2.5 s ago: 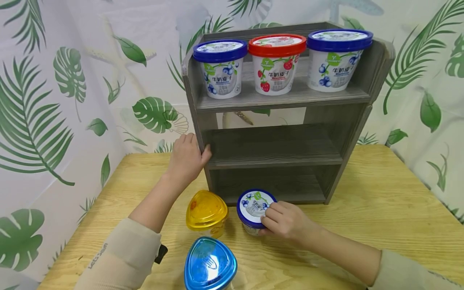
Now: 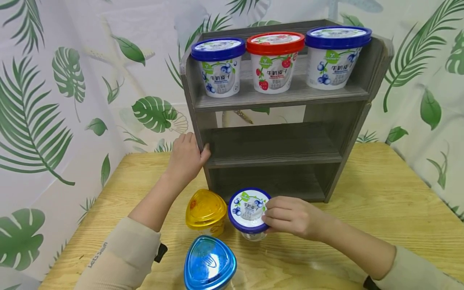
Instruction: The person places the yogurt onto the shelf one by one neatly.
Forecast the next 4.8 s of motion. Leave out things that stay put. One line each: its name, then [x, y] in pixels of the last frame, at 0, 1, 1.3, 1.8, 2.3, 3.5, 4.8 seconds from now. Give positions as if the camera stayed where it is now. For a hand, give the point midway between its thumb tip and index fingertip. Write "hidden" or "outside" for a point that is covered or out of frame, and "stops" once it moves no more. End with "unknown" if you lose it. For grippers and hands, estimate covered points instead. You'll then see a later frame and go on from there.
blueberry yogurt cup with round dark blue lid: [251, 214] [247, 208] [247, 202] [248, 190] [246, 179] [238, 155] [235, 142]
right hand: [268, 220] [266, 215] [266, 210] [268, 199] [266, 188] [257, 161] [252, 146]

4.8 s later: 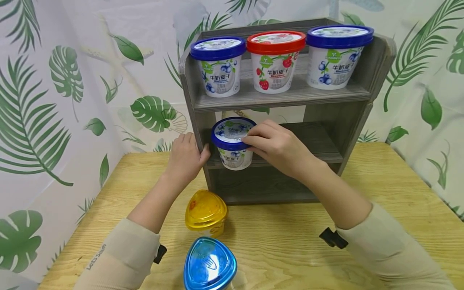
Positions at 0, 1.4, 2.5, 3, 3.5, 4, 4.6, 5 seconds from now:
blueberry yogurt cup with round dark blue lid: [235, 143] [227, 137] stops
right hand: [252, 147] [250, 137] [246, 147] [245, 160] [243, 175] [240, 195] [235, 217] [233, 229]

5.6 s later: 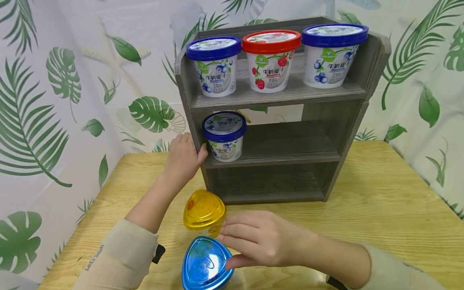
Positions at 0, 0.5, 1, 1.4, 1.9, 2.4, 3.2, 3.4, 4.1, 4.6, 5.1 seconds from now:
yogurt cup with triangular bright blue lid: [207, 265] [207, 265] [207, 265] [208, 267] [207, 266] [207, 267] [205, 268] [207, 266] [216, 261] [224, 259] [234, 251]
right hand: [230, 246] [227, 261] [225, 268] [226, 270] [226, 270] [225, 270] [224, 270] [225, 270] [235, 263] [243, 260] [253, 254]

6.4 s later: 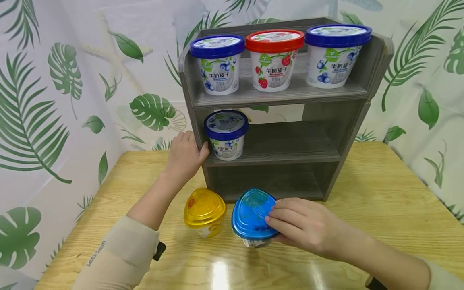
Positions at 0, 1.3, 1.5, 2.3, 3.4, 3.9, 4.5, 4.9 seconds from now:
yogurt cup with triangular bright blue lid: [257, 218] [275, 181] [280, 174] [283, 155] [278, 143] [277, 141] stops
right hand: [274, 223] [292, 190] [295, 185] [299, 168] [289, 154] [288, 149] [287, 144] [287, 145]

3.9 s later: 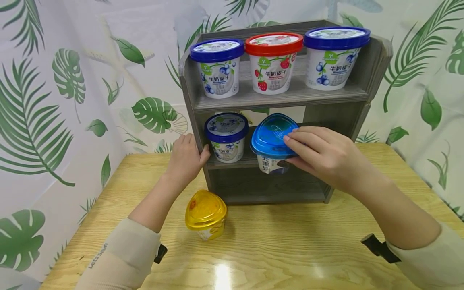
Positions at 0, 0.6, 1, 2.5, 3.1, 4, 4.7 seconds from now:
yogurt cup with triangular bright blue lid: [276, 143] [276, 142] [276, 141] [274, 138] [273, 137] [270, 134] [269, 133]
right hand: [288, 151] [287, 146] [287, 147] [283, 143] [281, 139] [279, 134] [277, 132]

